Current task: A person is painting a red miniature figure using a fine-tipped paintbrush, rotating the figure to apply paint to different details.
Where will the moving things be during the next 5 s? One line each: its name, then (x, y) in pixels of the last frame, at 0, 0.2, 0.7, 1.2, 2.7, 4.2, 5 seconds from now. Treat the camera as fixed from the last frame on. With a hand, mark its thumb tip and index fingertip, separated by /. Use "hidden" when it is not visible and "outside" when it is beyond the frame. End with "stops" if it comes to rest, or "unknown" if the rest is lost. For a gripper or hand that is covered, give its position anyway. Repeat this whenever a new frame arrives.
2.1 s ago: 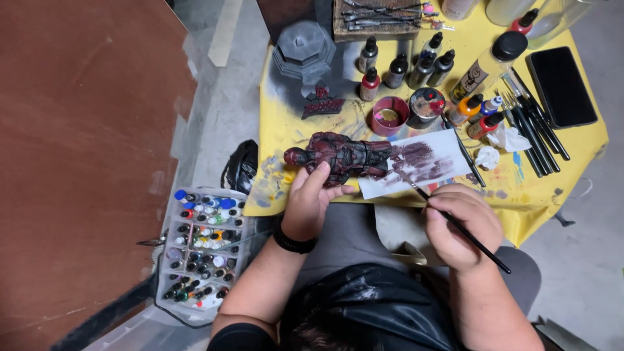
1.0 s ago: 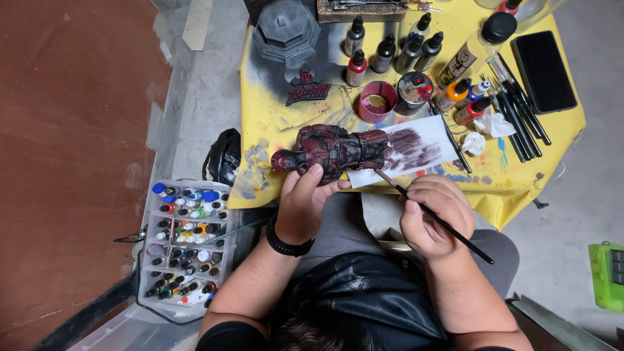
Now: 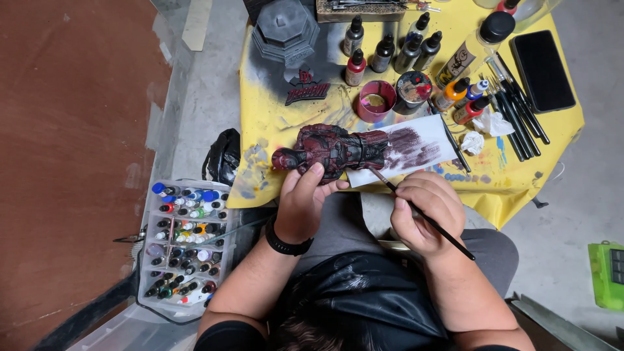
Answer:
long black paintbrush: (421, 213) (417, 211) (427, 213) (430, 207) (428, 213) (454, 201) (426, 152)
left hand: (317, 158)/(322, 154) (319, 157)/(324, 154) (318, 155)/(324, 154) (317, 154)/(322, 153) (314, 149)/(334, 154) (313, 148)/(337, 153) (307, 139)/(317, 144)
right hand: (398, 195)/(396, 193) (395, 194)/(391, 193) (404, 199)/(403, 196) (408, 192)/(406, 189) (400, 193)/(401, 188) (426, 179)/(428, 175) (403, 167)/(404, 154)

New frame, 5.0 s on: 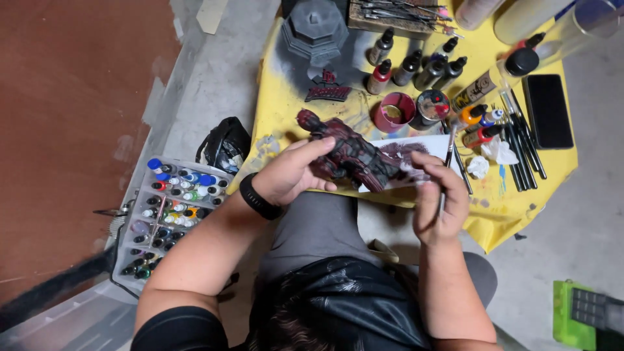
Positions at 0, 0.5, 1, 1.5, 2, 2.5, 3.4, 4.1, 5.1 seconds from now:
long black paintbrush: (447, 168) (419, 184) (438, 215) (420, 207) (418, 205) (413, 208) (417, 208) (421, 210) (487, 215)
left hand: (336, 136)/(340, 143) (342, 133)/(349, 142) (322, 137)/(348, 146) (327, 139)/(349, 143) (330, 141)/(348, 142) (331, 138)/(348, 141) (332, 140)/(348, 143) (333, 138)/(349, 143) (342, 164)/(336, 139)
right hand: (423, 179)/(424, 167) (373, 195)/(413, 158) (414, 203)/(425, 195) (403, 194)/(402, 185) (402, 192)/(399, 185) (394, 196)/(392, 187) (399, 194)/(397, 187) (401, 196)/(398, 189) (464, 204)/(468, 198)

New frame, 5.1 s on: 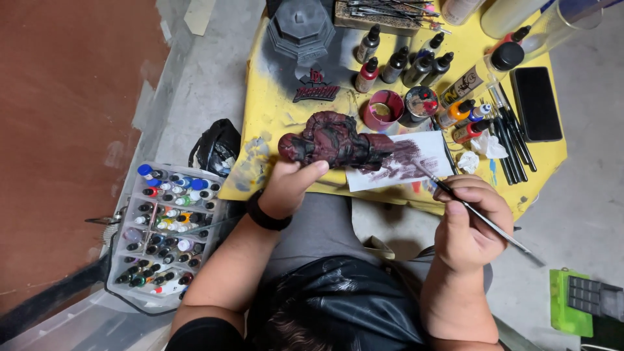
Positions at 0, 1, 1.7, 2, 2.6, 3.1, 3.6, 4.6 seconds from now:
dark red and black figurine: (335, 144) (345, 180) (344, 181) (344, 181) (344, 183) (343, 185) (345, 199) (348, 164)
long black paintbrush: (475, 211) (474, 214) (473, 215) (473, 217) (474, 210) (475, 210) (479, 208) (485, 201)
left hand: (330, 164)/(323, 140) (335, 204)/(340, 152) (337, 206)/(343, 153) (335, 205)/(340, 154) (331, 207)/(342, 157) (333, 212)/(342, 158) (330, 224)/(357, 187) (343, 177)/(349, 144)
right hand: (452, 200)/(456, 194) (443, 207)/(439, 206) (442, 209)/(437, 208) (440, 211)/(436, 210) (445, 202)/(440, 205) (445, 206)/(440, 207) (451, 208)/(446, 209) (469, 199)/(467, 195)

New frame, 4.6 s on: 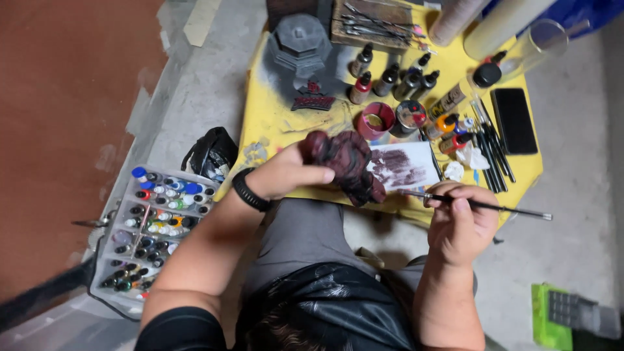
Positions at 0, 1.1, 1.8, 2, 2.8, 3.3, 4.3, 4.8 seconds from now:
dark red and black figurine: (345, 166) (342, 136) (342, 134) (344, 132) (322, 114) (286, 106) (292, 106) (294, 107)
long black paintbrush: (473, 203) (397, 218) (429, 206) (422, 206) (418, 212) (423, 213) (400, 208) (399, 209)
left hand: (340, 178)/(347, 148) (343, 125)/(337, 128) (341, 122)/(337, 130) (344, 118)/(339, 127) (316, 106)/(313, 109) (279, 114)/(284, 91) (282, 117)/(292, 89) (284, 111)/(295, 89)
right hand: (458, 200)/(456, 197) (372, 199)/(372, 192) (414, 191)/(411, 188) (408, 194)/(407, 190) (405, 201)/(405, 193) (408, 202)/(407, 194) (374, 208)/(380, 197) (376, 209)/(380, 198)

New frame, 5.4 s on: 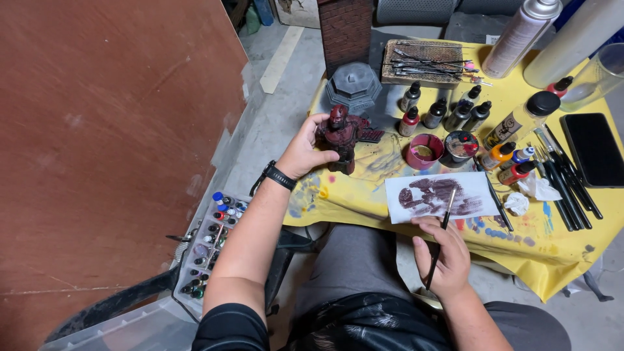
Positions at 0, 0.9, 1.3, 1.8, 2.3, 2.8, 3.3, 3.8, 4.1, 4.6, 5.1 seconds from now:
dark red and black figurine: (341, 139) (341, 149) (358, 192) (399, 260) (368, 213) (381, 195) stops
long black paintbrush: (441, 238) (440, 246) (472, 269) (557, 313) (538, 214) (492, 175) (501, 173) (496, 172) (491, 170) (489, 170) (508, 184)
left hand: (339, 155)/(332, 119) (331, 151)/(330, 121) (337, 195)/(360, 168) (377, 255)/(411, 234) (354, 199)/(384, 187) (366, 184)/(384, 172) stops
right hand: (417, 238)/(420, 227) (424, 246)/(419, 233) (475, 276)/(458, 248) (539, 302)/(541, 290) (517, 204)/(511, 209) (479, 174)/(483, 172) (484, 178)/(492, 178) (479, 172)/(488, 173) (477, 170)/(485, 171) (469, 169)/(473, 170) (488, 181)/(492, 184)

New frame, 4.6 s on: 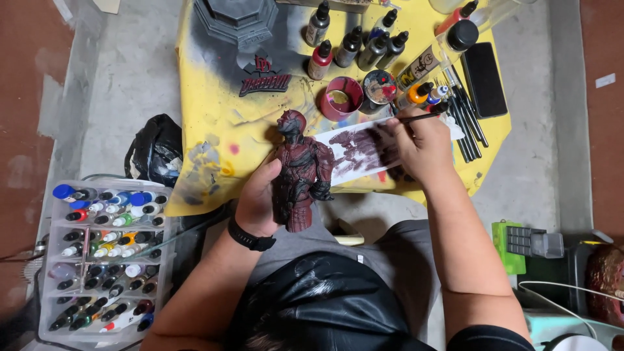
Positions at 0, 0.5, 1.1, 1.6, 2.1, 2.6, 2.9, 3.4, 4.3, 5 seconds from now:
dark red and black figurine: (300, 170) (301, 171) (302, 175) (301, 183) (320, 224) (339, 252) (337, 253) (337, 251) (336, 241) (335, 222)
long black paintbrush: (410, 119) (428, 133) (429, 136) (430, 136) (477, 265) (473, 306) (464, 303) (459, 298) (444, 282) (441, 270)
left hand: (278, 151)/(306, 136) (278, 153)/(305, 138) (280, 165)/(297, 138) (288, 181)/(295, 142) (297, 221)/(329, 192) (313, 246)/(358, 221) (313, 246)/(358, 226) (314, 243)/(357, 222) (313, 234)/(352, 207) (318, 223)/(353, 185)
right hand: (391, 119)/(394, 119) (410, 131)/(413, 134) (415, 133)/(417, 132) (417, 132)/(421, 130) (442, 248)/(442, 235) (436, 282)/(436, 270) (427, 281)/(422, 268) (421, 277)/(416, 265) (410, 260)/(411, 247) (404, 247)/(401, 236)

